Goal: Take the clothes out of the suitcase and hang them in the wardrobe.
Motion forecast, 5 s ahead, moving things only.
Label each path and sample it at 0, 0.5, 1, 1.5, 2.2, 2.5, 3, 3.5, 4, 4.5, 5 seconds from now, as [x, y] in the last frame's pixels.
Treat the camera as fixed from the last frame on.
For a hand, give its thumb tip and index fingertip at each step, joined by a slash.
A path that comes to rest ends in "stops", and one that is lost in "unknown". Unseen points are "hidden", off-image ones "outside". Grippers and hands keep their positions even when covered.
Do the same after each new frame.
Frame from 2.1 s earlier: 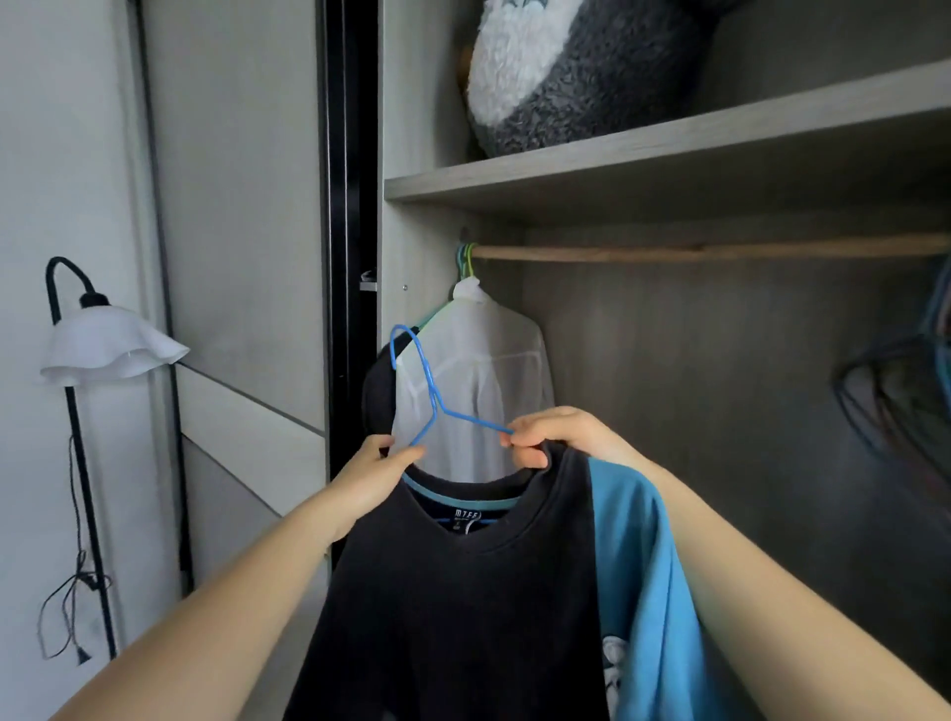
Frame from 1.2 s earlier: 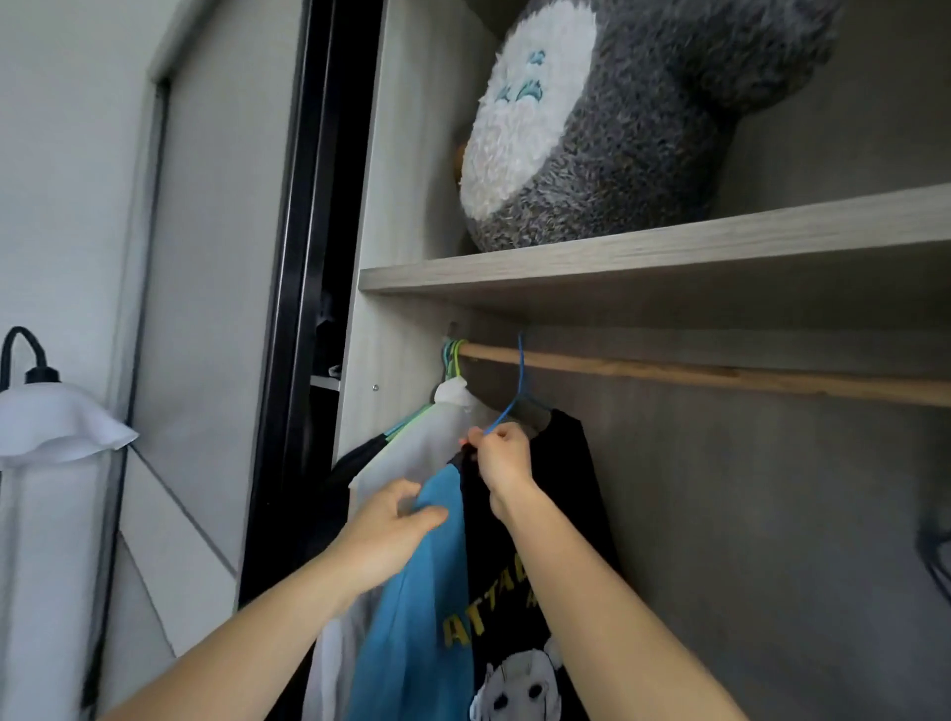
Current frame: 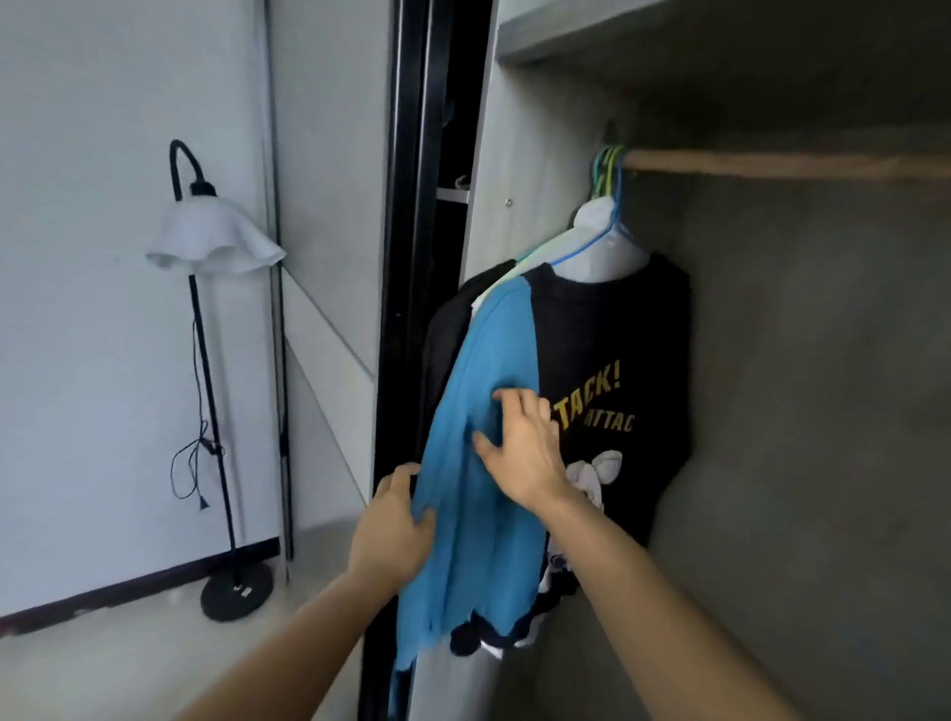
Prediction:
black and blue sweatshirt: [547, 439] [560, 425] stops
left hand: [425, 509]/[418, 467] outside outside outside outside outside outside outside outside outside outside
right hand: [474, 430]/[493, 395] outside outside outside outside outside outside outside [68, 702]/outside outside [358, 675]/[337, 706]

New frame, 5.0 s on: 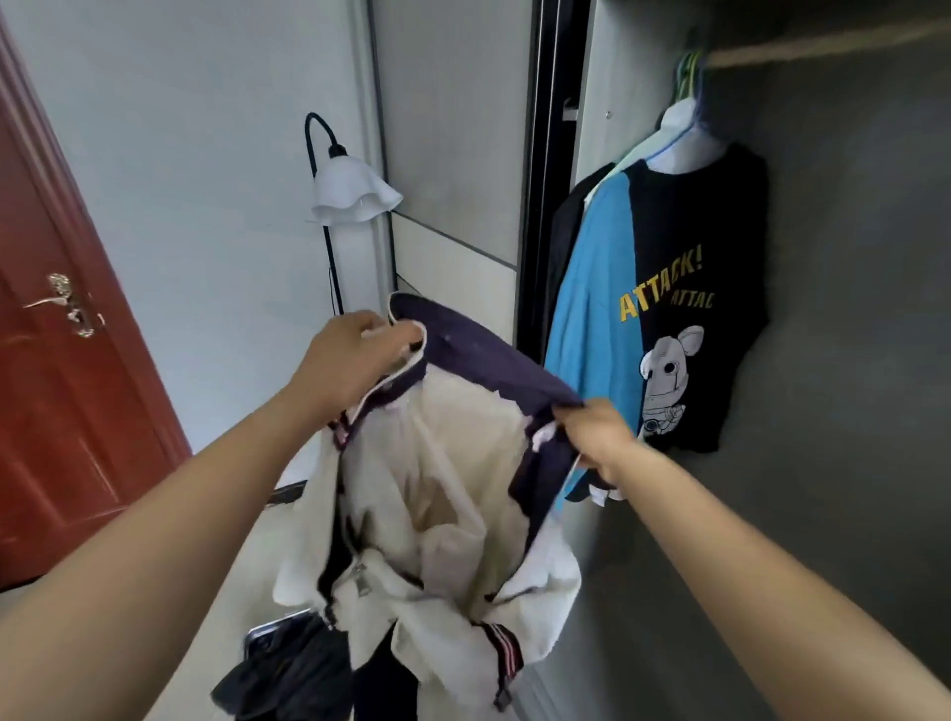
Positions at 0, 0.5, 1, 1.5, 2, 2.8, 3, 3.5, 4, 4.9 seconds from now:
white jacket with navy stripes: [446, 505] [566, 525] [664, 450] [706, 446] [685, 428] [520, 495] [486, 537] [451, 553] [464, 549] [399, 556]
blue wire hanger: hidden hidden hidden hidden outside [816, 358] [726, 430] [645, 470] [534, 480] [444, 451]
left hand: [424, 326]/[398, 352] [516, 433]/[522, 431] [619, 276]/[626, 290] [691, 275]/[695, 288] [670, 284]/[677, 310] [509, 304]/[500, 330] [472, 334]/[463, 338] [442, 351]/[440, 355] [441, 381]/[422, 411] [373, 399]/[387, 409]
right hand: [556, 406]/[546, 423] [550, 300]/[551, 299] [801, 323]/[822, 316] outside outside [835, 313]/[868, 346] [727, 384]/[753, 420] [628, 417]/[631, 451] [523, 416]/[522, 443] [487, 471]/[483, 482]

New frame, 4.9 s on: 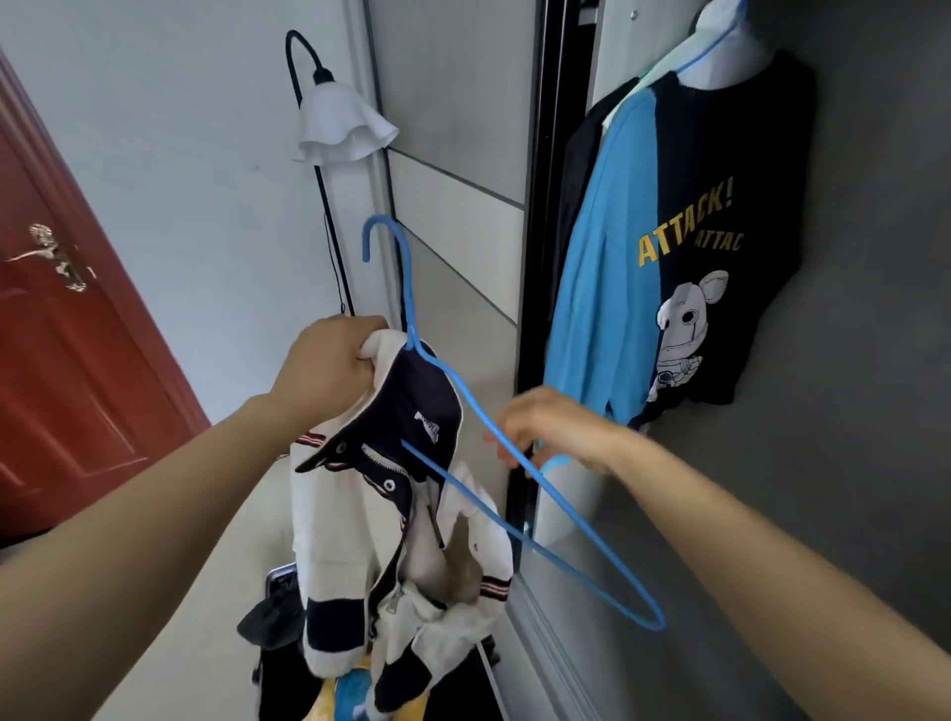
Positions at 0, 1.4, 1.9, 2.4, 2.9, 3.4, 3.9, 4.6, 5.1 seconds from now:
white jacket with navy stripes: [398, 520] [297, 556] [250, 587] [251, 562] [252, 519] [236, 499] [196, 464] [324, 473] [517, 490]
blue wire hanger: [446, 409] [287, 438] [264, 442] [291, 412] [315, 349] [218, 331] [274, 259] [385, 315] [537, 333]
left hand: [366, 355]/[381, 365] [157, 405]/[172, 412] [99, 476]/[119, 447] [168, 457]/[181, 426] [191, 385]/[220, 359] [106, 355]/[128, 338] [92, 313]/[116, 268] [284, 326]/[256, 330] [475, 367]/[481, 363]
right hand: [492, 430]/[487, 443] [487, 437]/[487, 431] [478, 464]/[487, 441] [339, 382]/[342, 393] [384, 364]/[412, 360] [420, 357]/[374, 305] [377, 284]/[405, 299] [415, 393]/[391, 359] [551, 392]/[582, 393]

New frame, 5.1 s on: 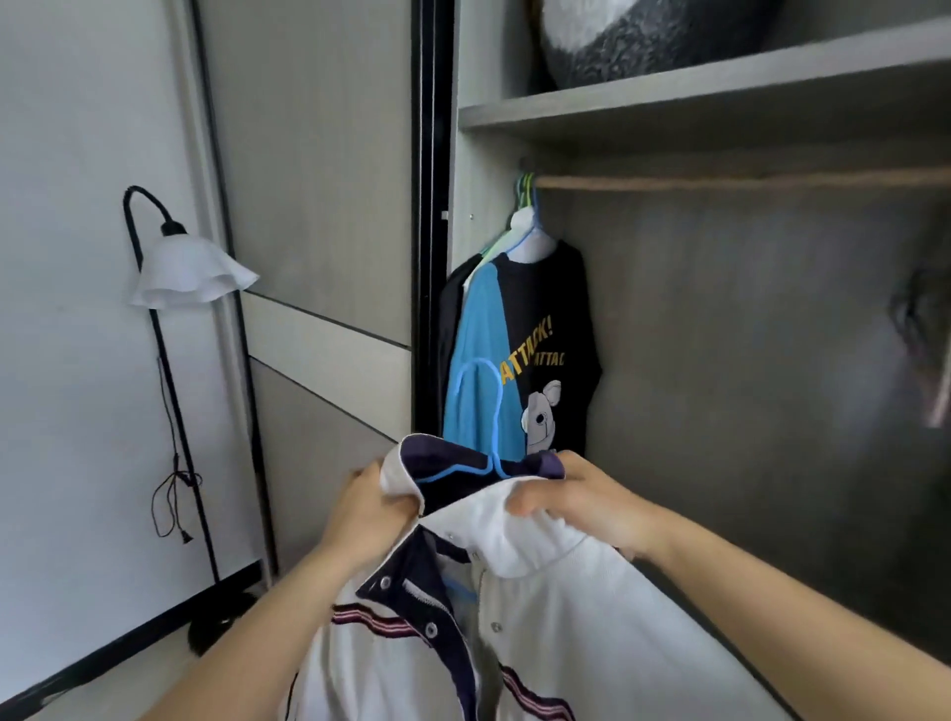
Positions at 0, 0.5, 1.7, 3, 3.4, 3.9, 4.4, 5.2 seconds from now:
white jacket with navy stripes: [498, 602] [704, 458] [576, 278] [564, 309] [529, 461] stops
blue wire hanger: [487, 464] [678, 259] [564, 213] [555, 228] stops
left hand: [413, 501]/[417, 496] [580, 368]/[597, 379] [509, 280]/[503, 290] [454, 351]/[455, 348] [360, 561]/[364, 555] outside outside outside
right hand: [512, 509]/[531, 504] [667, 310]/[686, 298] [533, 234]/[538, 248] [520, 304]/[532, 281] [426, 502]/[432, 465] outside outside outside

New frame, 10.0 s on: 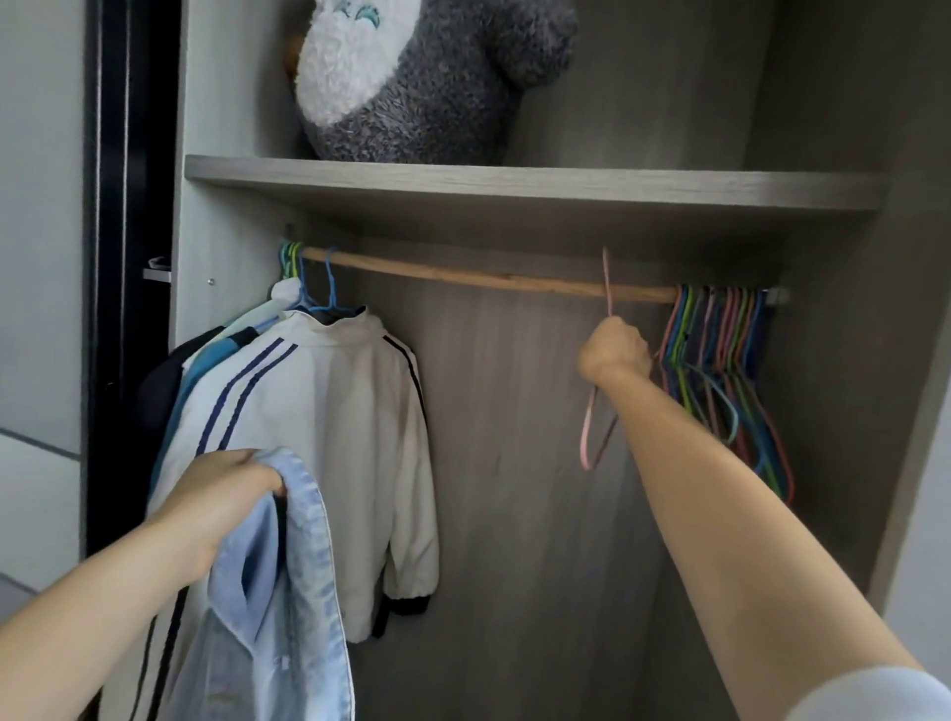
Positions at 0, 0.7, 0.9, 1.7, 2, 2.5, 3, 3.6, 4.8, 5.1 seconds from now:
light blue denim vest: [267, 602] outside outside outside outside outside outside outside hidden hidden
pink wire hanger: [603, 364] [418, 554] [369, 644] outside outside outside outside outside outside outside
left hand: [279, 491]/[287, 477] [133, 562]/[98, 572] [124, 564]/[71, 578] outside outside outside outside unknown
right hand: [608, 348]/[612, 344] [435, 476]/[453, 511] [368, 573]/[389, 605] [99, 675]/[134, 710] [38, 706]/outside outside outside outside outside outside

